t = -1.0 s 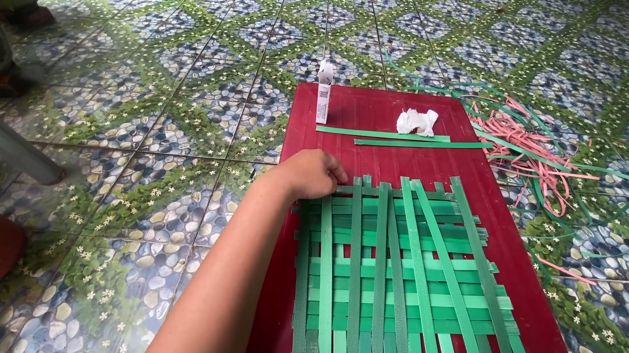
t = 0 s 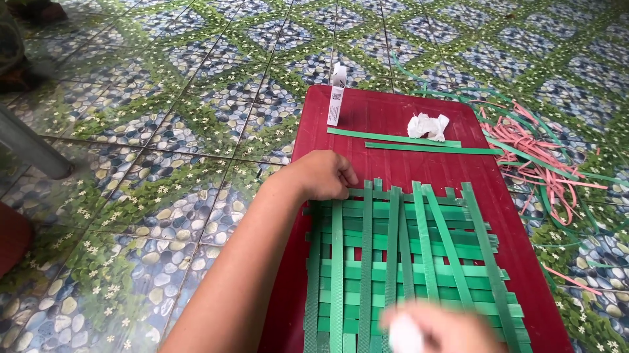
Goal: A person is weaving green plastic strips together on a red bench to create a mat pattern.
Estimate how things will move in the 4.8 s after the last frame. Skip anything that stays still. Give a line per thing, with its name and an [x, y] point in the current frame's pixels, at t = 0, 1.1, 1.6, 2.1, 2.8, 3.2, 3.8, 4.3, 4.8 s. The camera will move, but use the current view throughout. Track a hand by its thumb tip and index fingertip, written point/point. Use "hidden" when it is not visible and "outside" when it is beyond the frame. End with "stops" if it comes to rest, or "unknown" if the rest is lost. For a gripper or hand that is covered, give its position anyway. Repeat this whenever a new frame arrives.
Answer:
left hand: [340, 194]/[356, 186] [339, 190]/[345, 185] [342, 190]/[345, 187] [345, 186]/[347, 184] [337, 177]/[350, 182] [336, 181]/[348, 183] [336, 187]/[347, 183] [328, 184]/[350, 184] [336, 191]/[352, 186]
right hand: outside/[378, 317] [362, 195]/[356, 193] [363, 190]/[358, 189] [364, 195]/[361, 191] [366, 188]/[367, 188] [362, 198]/[368, 200] [363, 196]/[364, 201] [355, 332]/[342, 304] outside/[344, 346]

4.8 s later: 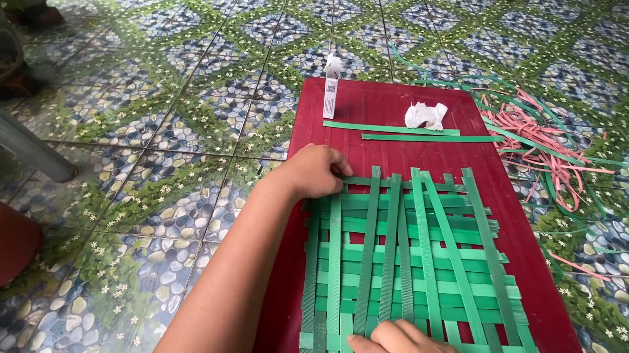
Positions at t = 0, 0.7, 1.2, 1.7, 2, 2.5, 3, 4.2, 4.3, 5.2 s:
left hand: [333, 184]/[349, 178] [340, 188]/[350, 174] [332, 164]/[333, 137] [336, 216]/[322, 178] [326, 239]/[317, 200] [326, 237]/[308, 214] [331, 234]/[313, 208] [319, 206]/[322, 197] [320, 206]/[323, 198] [326, 231]/[314, 209]
right hand: outside/[345, 337] outside/[345, 328] [467, 262]/[460, 230] [540, 237]/[538, 213] [512, 223]/[505, 202] [505, 228]/[502, 204] [511, 224]/[507, 205] [502, 222]/[508, 223] [504, 222]/[507, 227] [491, 234]/[486, 227]

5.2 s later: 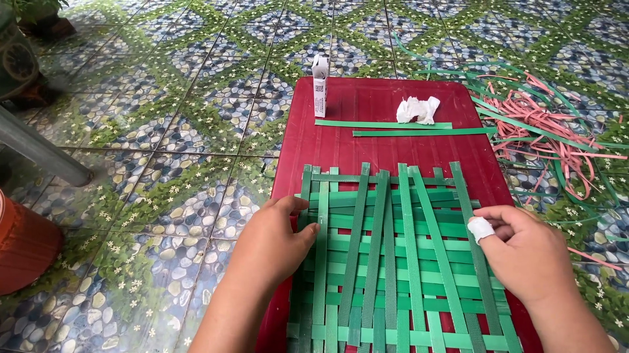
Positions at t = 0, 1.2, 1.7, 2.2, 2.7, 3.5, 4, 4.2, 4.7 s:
left hand: [314, 226]/[304, 206] [322, 227]/[307, 203] [321, 225]/[306, 201] [319, 223]/[303, 201] [316, 222]/[301, 202] [306, 221]/[297, 214] [304, 225]/[296, 216] [305, 229]/[297, 216] [302, 232]/[295, 216]
right hand: [478, 225]/[474, 219] [475, 228]/[474, 216] [478, 227]/[477, 215] [479, 226]/[476, 218] [481, 227]/[478, 218] [490, 233]/[483, 225] [504, 234]/[488, 231] [501, 230]/[488, 230] [501, 236]/[489, 225]

